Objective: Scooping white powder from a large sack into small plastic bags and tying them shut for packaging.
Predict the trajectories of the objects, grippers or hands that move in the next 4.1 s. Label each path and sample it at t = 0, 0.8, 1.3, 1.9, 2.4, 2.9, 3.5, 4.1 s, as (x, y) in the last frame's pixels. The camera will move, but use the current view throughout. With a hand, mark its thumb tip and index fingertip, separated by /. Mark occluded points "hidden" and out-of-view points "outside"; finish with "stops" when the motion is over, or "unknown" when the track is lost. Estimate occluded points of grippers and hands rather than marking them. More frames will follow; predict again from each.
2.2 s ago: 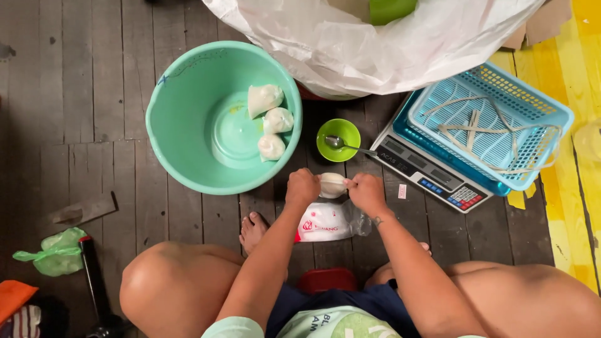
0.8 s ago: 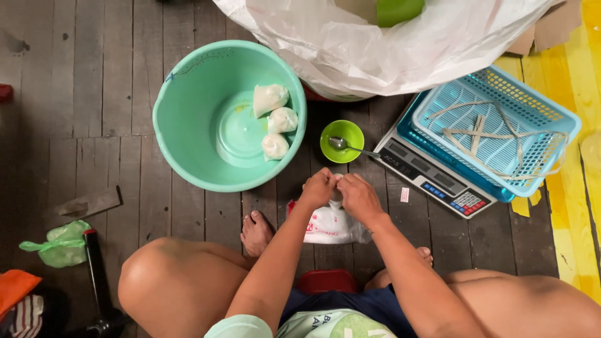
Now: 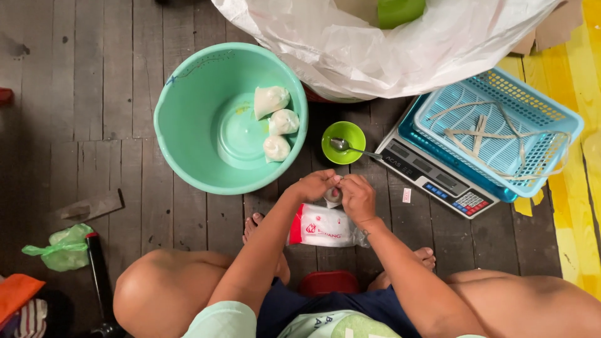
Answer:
left hand: (341, 177)/(339, 190) (341, 174)/(336, 178) (337, 184)/(332, 184) (333, 194)/(330, 189) (321, 190)/(317, 185) (322, 180)/(326, 175) (331, 183)/(332, 183) (328, 183)/(330, 184)
right hand: (344, 182)/(340, 189) (341, 179)/(343, 183) (338, 183)/(339, 184) (338, 189)/(341, 190) (327, 198)/(332, 204) (336, 188)/(336, 193) stops

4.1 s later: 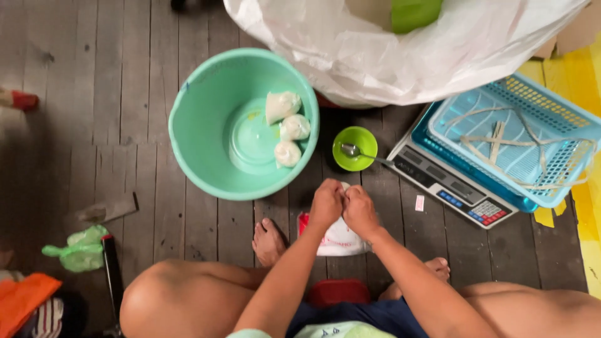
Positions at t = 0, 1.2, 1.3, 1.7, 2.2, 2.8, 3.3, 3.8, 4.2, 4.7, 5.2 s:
right hand: (345, 193)/(347, 198) (344, 193)/(345, 197) (344, 196)/(345, 200) (347, 196)/(348, 199) (353, 190)/(350, 185) (353, 188)/(351, 187) (346, 191)/(347, 194) (351, 193)/(350, 197) (352, 192)/(350, 191) (350, 191)/(348, 196) (344, 185)/(344, 189)

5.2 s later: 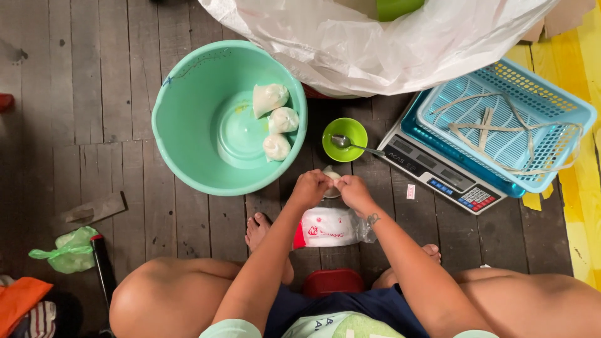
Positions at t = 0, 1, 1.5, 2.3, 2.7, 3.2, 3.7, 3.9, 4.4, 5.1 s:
left hand: (330, 184)/(332, 184) (330, 185)/(331, 184) (330, 186)/(332, 184) (323, 187)/(325, 186) (323, 187)/(325, 186) (328, 190)/(329, 189) (325, 184)/(323, 189) (325, 178)/(320, 182) (327, 180)/(317, 179) (336, 185)/(337, 185)
right hand: (336, 181)/(335, 185) (341, 179)/(338, 182) (336, 187)/(333, 181) (335, 185)/(335, 185) (333, 186)/(335, 186) (335, 186)/(337, 186) (343, 187)/(343, 188) (341, 188)/(341, 189) (343, 196)/(343, 197) (337, 180)/(339, 184)

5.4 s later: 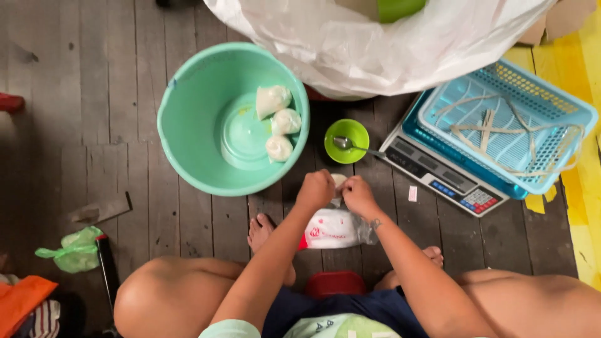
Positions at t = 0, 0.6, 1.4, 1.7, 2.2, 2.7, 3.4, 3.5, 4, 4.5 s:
small plastic bag of white powder: (338, 186) (334, 181) (329, 176) (332, 177) (334, 182) (335, 183) (332, 180) stops
left hand: (329, 176)/(329, 179) (323, 180)/(326, 183) (321, 174)/(316, 176) (327, 172)/(325, 175) (332, 180)/(333, 179) stops
right hand: (343, 185)/(341, 188) (343, 183)/(340, 182) (337, 185)/(335, 186) (337, 180)/(336, 183) (335, 176)/(338, 179) (338, 181)/(336, 174) (335, 181)/(335, 180) stops

